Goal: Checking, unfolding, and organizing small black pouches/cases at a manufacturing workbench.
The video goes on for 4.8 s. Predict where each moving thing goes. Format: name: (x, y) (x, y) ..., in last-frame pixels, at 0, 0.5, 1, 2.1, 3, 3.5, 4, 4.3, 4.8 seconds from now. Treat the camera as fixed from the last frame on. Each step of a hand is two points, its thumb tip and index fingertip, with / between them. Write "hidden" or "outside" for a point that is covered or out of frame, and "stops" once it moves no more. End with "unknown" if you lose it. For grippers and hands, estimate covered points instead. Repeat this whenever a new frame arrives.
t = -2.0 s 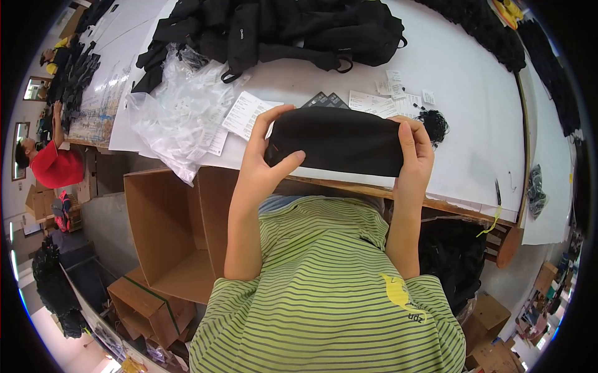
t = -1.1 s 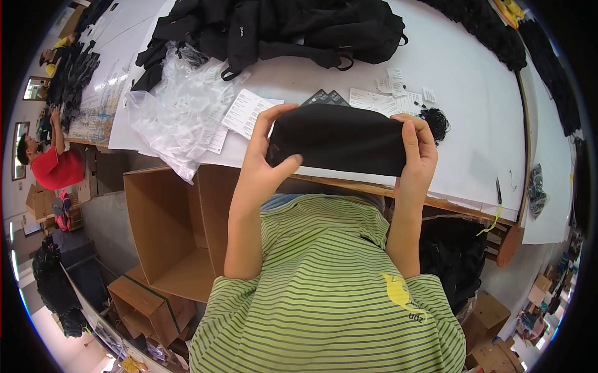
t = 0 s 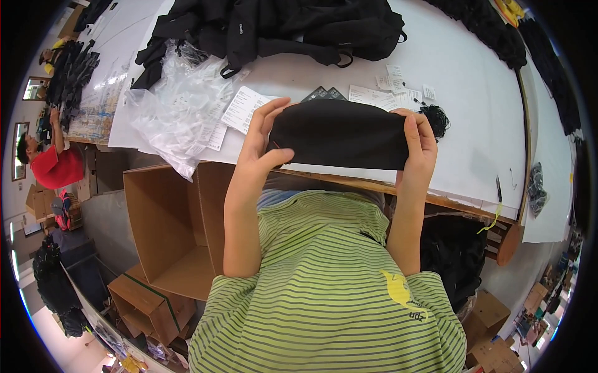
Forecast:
black zip pouch: (338, 134) (383, 106) (471, 70) (455, 84) stops
folded black hang tag: hidden hidden hidden hidden hidden (324, 91) (334, 126) (338, 139) (337, 146)
thin black tag string: hidden hidden hidden hidden hidden (483, 110) (414, 115) (357, 123) (358, 130)
left hand: (294, 151)/(287, 99) (354, 168)/(371, 146) outside outside (302, 128)/(342, 101) (325, 93)/(330, 91) (344, 126)/(340, 114) (349, 143)/(347, 123) (347, 145)/(351, 130)
right hand: (409, 117)/(397, 117) (378, 140)/(376, 109) (453, 80)/(474, 79) (415, 96)/(419, 95) (416, 146)/(421, 145) (495, 110)/(498, 102) (395, 121)/(400, 98) (357, 133)/(369, 106) (357, 135)/(360, 130)

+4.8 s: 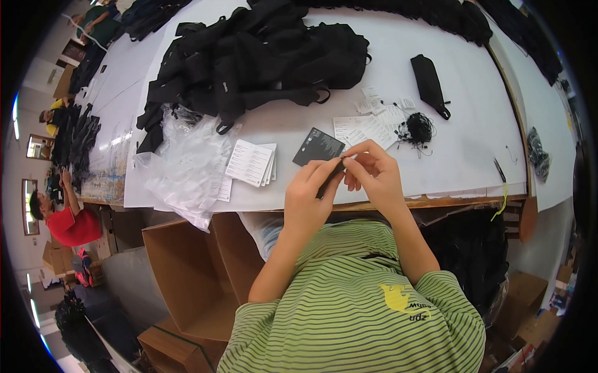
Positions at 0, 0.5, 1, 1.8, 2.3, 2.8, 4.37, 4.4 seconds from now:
black zip pouch: (229, 91) (229, 91) (229, 91) (262, 132) (274, 146) (270, 153) (274, 158) (271, 159)
folded black hang tag: (329, 178) (325, 203) (320, 191) (313, 168) (332, 175) (328, 173) (341, 191) (344, 195)
thin black tag string: (344, 159) (333, 175) (332, 176) (320, 161) (312, 169) (312, 171) (326, 197) (326, 197)
left hand: (338, 175)/(338, 160) (328, 180)/(329, 175) (277, 136)/(266, 123) (295, 156)/(296, 143) (308, 175)/(306, 170) (302, 177)/(300, 174) (332, 194)/(329, 191) (336, 198)/(333, 194)
right hand: (344, 163)/(346, 158) (335, 176)/(336, 176) (334, 178)/(334, 180) (324, 166)/(323, 164) (318, 176)/(319, 170) (337, 160)/(339, 159) (307, 164)/(310, 157) (301, 164)/(303, 154)

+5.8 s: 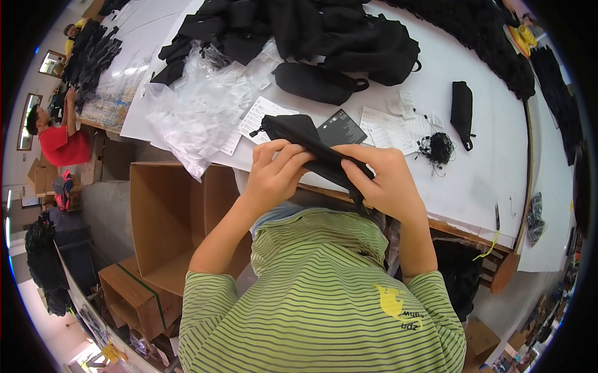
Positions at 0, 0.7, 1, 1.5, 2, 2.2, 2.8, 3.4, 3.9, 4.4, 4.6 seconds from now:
black zip pouch: (313, 151) (339, 175) (332, 183) (333, 182) (337, 182) (336, 181) (335, 180) (337, 180) (336, 182) (365, 179) (379, 183)
folded black hang tag: (366, 210) hidden hidden hidden hidden hidden hidden hidden (369, 227) (381, 225) (393, 232)
handful of white sachets: hidden hidden hidden hidden hidden hidden hidden hidden (192, 110) (372, 72) (410, 122)
left hand: (302, 167)/(310, 153) (216, 101)/(221, 96) (222, 100)/(215, 88) (222, 111)/(218, 89) (257, 100)/(226, 79) (259, 90)/(232, 69) (268, 80)/(255, 61) (243, 88)/(237, 75) (182, 100)/(181, 102) (384, 70)/(377, 70) (409, 111)/(400, 93)
right hand: (348, 165)/(338, 151) (371, 178)/(362, 170) (364, 189)/(356, 181) (361, 189)/(353, 181) (365, 190)/(358, 182) (365, 189)/(358, 182) (365, 187)/(358, 179) (364, 187)/(358, 180) (365, 187)/(359, 179) (387, 189)/(381, 179) (397, 193)/(391, 182)

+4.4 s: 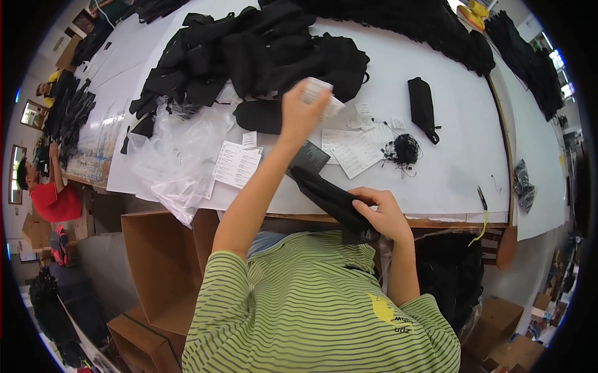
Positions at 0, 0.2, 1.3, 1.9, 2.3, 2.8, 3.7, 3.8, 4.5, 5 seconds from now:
black zip pouch: (331, 199) (344, 199) (318, 165) (291, 166) (291, 166) (312, 171) (318, 191) (319, 189) (312, 177) (316, 180)
folded black hang tag: (357, 237) (371, 241) (355, 199) (382, 186) (392, 180) (423, 161) (404, 146) (409, 148) hidden hidden
handful of white sachets: (320, 95) (369, 133) stops
small white sachet: (249, 139) (249, 139) (249, 139) (249, 139) (249, 139) (249, 139) (249, 139) (249, 139) (249, 139) (276, 149)
thin black tag string: hidden hidden hidden (355, 158) (368, 164) (384, 167) (382, 182) (383, 182) hidden hidden
left hand: (329, 91)/(324, 92) (363, 123)/(353, 107) (322, 195)/(312, 188) (227, 345)/(276, 343) (212, 322)/(252, 341) (295, 184)/(295, 173) (303, 206)/(306, 199) (303, 204)/(306, 197) (314, 198)/(316, 185) (251, 140)/(237, 138)
right hand: (356, 203)/(349, 194) (366, 204)/(359, 195) (343, 193)/(353, 166) (375, 175)/(363, 165) (380, 183)/(384, 178) (428, 162)/(425, 164) (411, 144)/(397, 161) (416, 145)/(403, 163) (322, 189)/(330, 177) (335, 196)/(338, 186)

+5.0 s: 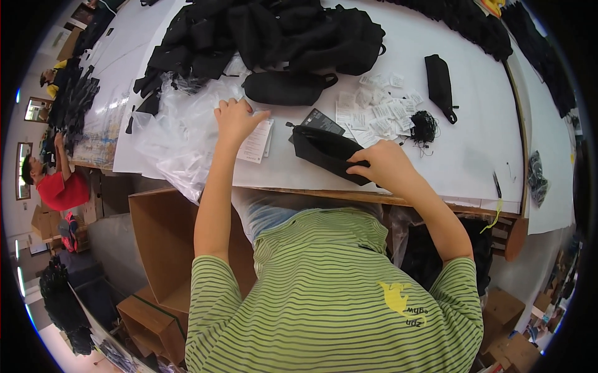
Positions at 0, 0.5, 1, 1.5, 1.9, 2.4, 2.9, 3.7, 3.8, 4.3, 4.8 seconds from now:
black zip pouch: (330, 153) (335, 152) (285, 131) (277, 134) (277, 134) (301, 138) (333, 163) (287, 144) (288, 141) (326, 132) (355, 150)
small white sachet: (288, 123) (327, 136) hidden hidden hidden hidden hidden hidden hidden hidden hidden
left hand: (261, 112)/(246, 110) (321, 137)/(318, 122) (293, 145)/(283, 120) (270, 136)/(263, 121) (270, 141)/(267, 124) (303, 143)/(291, 123) (332, 152)/(331, 144) (271, 129)/(284, 126) (265, 131)/(278, 123) (301, 146)/(263, 116) (311, 160)/(308, 147)
right hand: (350, 170)/(352, 160) (354, 161)/(356, 152) (332, 158)/(330, 141) (350, 150)/(352, 145) (338, 169)/(345, 152) (360, 153)/(362, 143) (364, 129)/(367, 121) (350, 158)/(357, 143) (340, 185)/(346, 156) (364, 157)/(365, 138) (381, 159)/(376, 148)

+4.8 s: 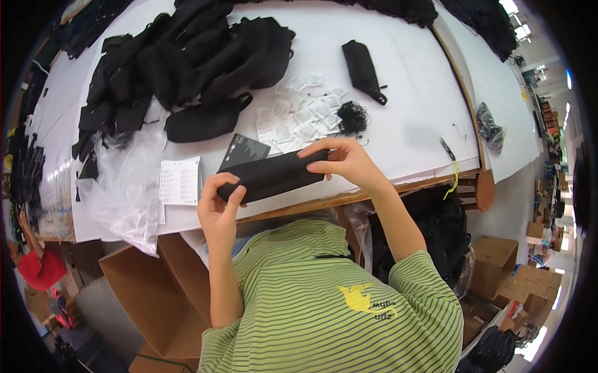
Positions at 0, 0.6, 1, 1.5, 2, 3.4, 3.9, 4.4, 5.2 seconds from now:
black zip pouch: (273, 174) (377, 63) (375, 69) stops
folded black hang tag: (178, 181) (178, 181) (173, 177) (245, 186) (241, 188) (255, 197) (257, 198) (267, 197) (266, 217)
thin black tag string: hidden hidden hidden hidden (350, 138) (290, 183) (273, 177) (282, 178) (272, 190)
left hand: (242, 189)/(236, 178) (204, 191)/(178, 173) (188, 188)/(181, 172) (244, 189)/(239, 177) (251, 188)/(245, 177) (265, 188)/(261, 171) (266, 189)/(263, 173) (274, 192)/(270, 175) (264, 194)/(264, 190)
right hand: (311, 168)/(304, 158) (380, 81)/(385, 72) (343, 133)/(339, 126) (343, 129)/(346, 128) (350, 115)/(351, 112) (273, 183)/(277, 179) (275, 176)/(280, 170) (277, 183)/(283, 177) (273, 194)/(275, 190)

